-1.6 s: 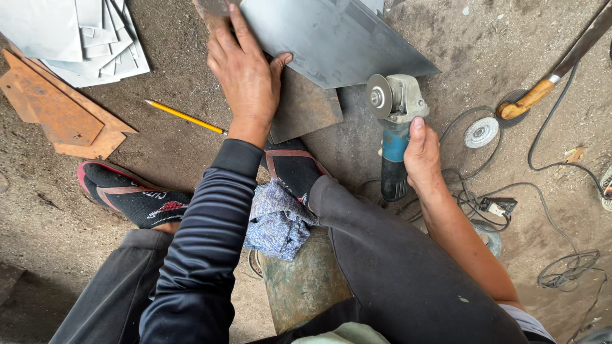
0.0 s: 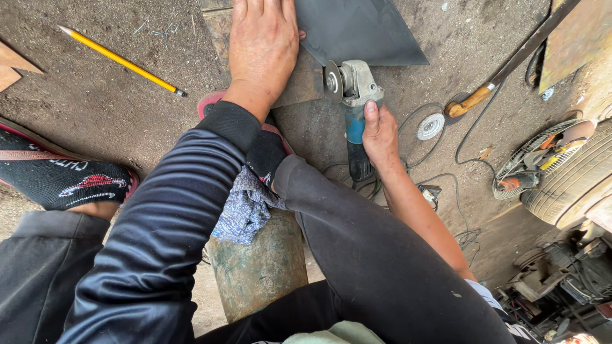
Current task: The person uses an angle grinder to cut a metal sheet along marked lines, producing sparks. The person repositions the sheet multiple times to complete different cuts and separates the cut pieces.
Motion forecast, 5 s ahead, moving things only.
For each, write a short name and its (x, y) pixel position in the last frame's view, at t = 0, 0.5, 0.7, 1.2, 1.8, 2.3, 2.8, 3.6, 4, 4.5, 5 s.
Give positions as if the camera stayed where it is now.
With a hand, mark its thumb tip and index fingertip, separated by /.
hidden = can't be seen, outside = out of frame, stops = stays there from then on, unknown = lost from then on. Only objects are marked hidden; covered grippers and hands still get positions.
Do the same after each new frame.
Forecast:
blue and silver angle grinder: (357, 113) (355, 112) (356, 112) (358, 107) (359, 102) (358, 99) (359, 97) (358, 94) (358, 91) (359, 86) (359, 84)
gray pointed metal sheet: (352, 32) (349, 31) (348, 31) (346, 30) (343, 28) (343, 27) (343, 26) (343, 25) (343, 23) (345, 19) (344, 16)
left hand: (305, 28)/outside (302, 29)/outside (302, 27)/outside (301, 25)/outside (290, 21)/outside (290, 20)/outside (295, 21)/outside (297, 24)/outside (294, 23)/outside (291, 24)/outside (289, 22)/outside
right hand: (369, 103)/(365, 111) (371, 102)/(362, 114) (368, 99)/(366, 115) (371, 97)/(366, 116) (372, 90)/(365, 108) (371, 85)/(363, 104) (372, 85)/(366, 105) (372, 81)/(366, 102) (372, 79)/(365, 99) (373, 73)/(361, 93) (373, 68)/(361, 94)

